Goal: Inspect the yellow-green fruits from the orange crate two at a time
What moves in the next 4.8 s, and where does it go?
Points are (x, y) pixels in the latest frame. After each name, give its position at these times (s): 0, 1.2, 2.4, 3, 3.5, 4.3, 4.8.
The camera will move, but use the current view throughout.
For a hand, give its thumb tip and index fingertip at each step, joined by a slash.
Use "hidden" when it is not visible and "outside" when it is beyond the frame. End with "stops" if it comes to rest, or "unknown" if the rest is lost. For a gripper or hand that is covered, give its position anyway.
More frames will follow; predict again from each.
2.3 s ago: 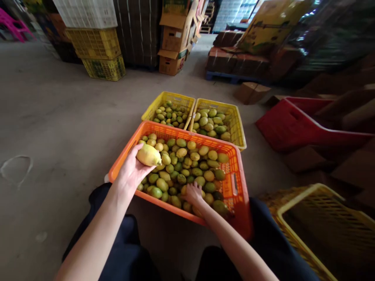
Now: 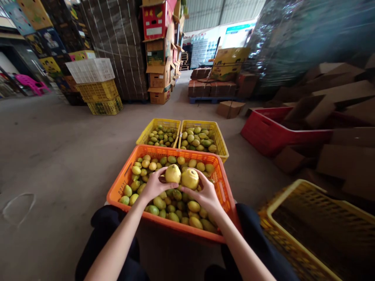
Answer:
yellow lemon: (173, 175) (172, 185) (170, 190) (173, 181) (165, 185) (168, 180) (165, 183)
yellow-green lemon: (190, 179) hidden (179, 181) (167, 202) (181, 187) stops
left hand: (178, 186)/(175, 170) (169, 174)/(174, 178) (163, 180)/(173, 179) (165, 175)/(174, 177) (159, 172)/(166, 175) (161, 173)/(166, 171) (162, 170)/(164, 173)

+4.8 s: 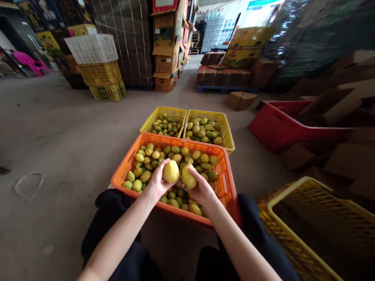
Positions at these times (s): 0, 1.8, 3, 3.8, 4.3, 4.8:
yellow lemon: (171, 172) (161, 176) (170, 170) (169, 169) (172, 171) (168, 167)
yellow-green lemon: (189, 177) hidden (197, 179) (194, 178) (195, 177) (191, 176)
left hand: (168, 159)/(170, 162) (155, 170)/(161, 169) (166, 165)/(172, 162) (164, 165)/(172, 164) (166, 166)/(176, 167) (169, 162)/(170, 163)

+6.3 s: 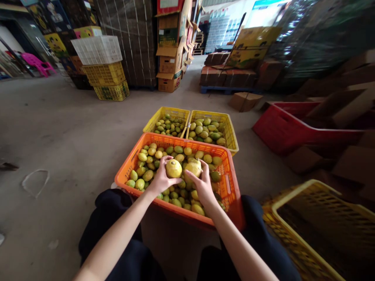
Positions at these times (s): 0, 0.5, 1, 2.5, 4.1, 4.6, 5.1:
yellow lemon: (173, 169) (171, 167) (166, 168) (152, 165) hidden hidden hidden
yellow-green lemon: (193, 169) (192, 174) (191, 173) (159, 112) hidden hidden hidden
left hand: (182, 180)/(172, 159) (166, 159)/(175, 160) (163, 157)/(173, 158) (149, 153)/(156, 155) (176, 196)/(174, 191) (160, 196)/(157, 190) (149, 190)/(145, 185)
right hand: (186, 170)/(196, 161) (196, 165)/(192, 165) (197, 167)/(191, 159) (174, 137)/(172, 136) (195, 202)/(193, 194) (199, 204)/(196, 196) (194, 197)/(191, 191)

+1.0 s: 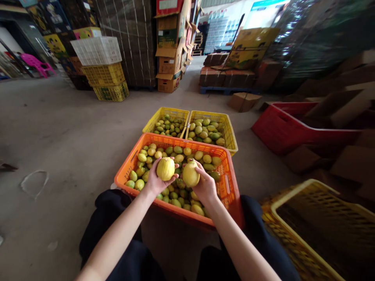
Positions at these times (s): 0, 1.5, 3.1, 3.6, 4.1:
yellow lemon: (165, 169) (152, 165) hidden hidden hidden
yellow-green lemon: (190, 173) (158, 112) hidden hidden hidden
left hand: (162, 157)/(173, 158) (149, 153)/(155, 155) (175, 196)/(173, 192) (160, 197)/(157, 190) (149, 190)/(144, 185)
right hand: (196, 167)/(191, 159) (174, 138)/(172, 136) (194, 202)/(193, 194) (199, 204)/(196, 196) (194, 197)/(191, 191)

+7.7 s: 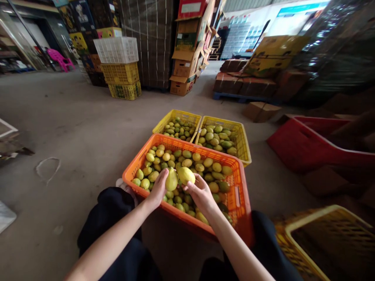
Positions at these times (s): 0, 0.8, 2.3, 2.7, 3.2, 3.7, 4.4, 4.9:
pointed yellow-green lemon: (171, 180) (173, 176) (169, 183) (169, 183) (176, 175) (180, 179) (177, 181) (186, 184)
yellow-green lemon: (186, 176) (188, 178) (184, 191) (184, 189) (191, 182) (194, 183) (191, 185) (197, 179)
left hand: (169, 169)/(172, 169) (168, 162)/(176, 166) (167, 168)/(177, 171) (170, 167)/(178, 171) (170, 165)/(180, 166) (175, 172)/(185, 174) (176, 171)/(178, 173) (182, 170)/(188, 171)
right hand: (188, 182)/(189, 176) (184, 185)/(184, 176) (179, 201)/(178, 181) (180, 202)/(179, 180) (191, 175)/(189, 181) (196, 171)/(192, 188) (191, 172)/(187, 184) (195, 175)/(196, 177)

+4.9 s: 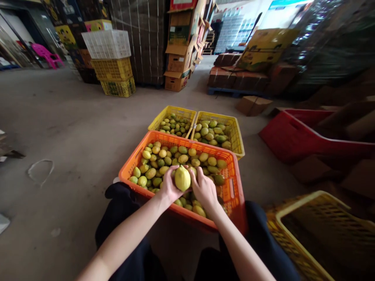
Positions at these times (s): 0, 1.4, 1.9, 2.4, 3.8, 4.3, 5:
pointed yellow-green lemon: (182, 179) (178, 171) (178, 170) (176, 171) (174, 169) (169, 170) (174, 171)
left hand: (178, 166)/(184, 166) (183, 177)/(183, 161) (183, 178)/(184, 161) (181, 179)/(178, 162) (174, 162)/(180, 171) (165, 162)/(173, 174) (173, 162)/(176, 177)
right hand: (191, 170)/(192, 172) (189, 177)/(196, 166) (186, 180)/(196, 166) (184, 182)/(195, 168) (192, 171)/(187, 169) (192, 168)/(185, 175) (191, 170)/(182, 178)

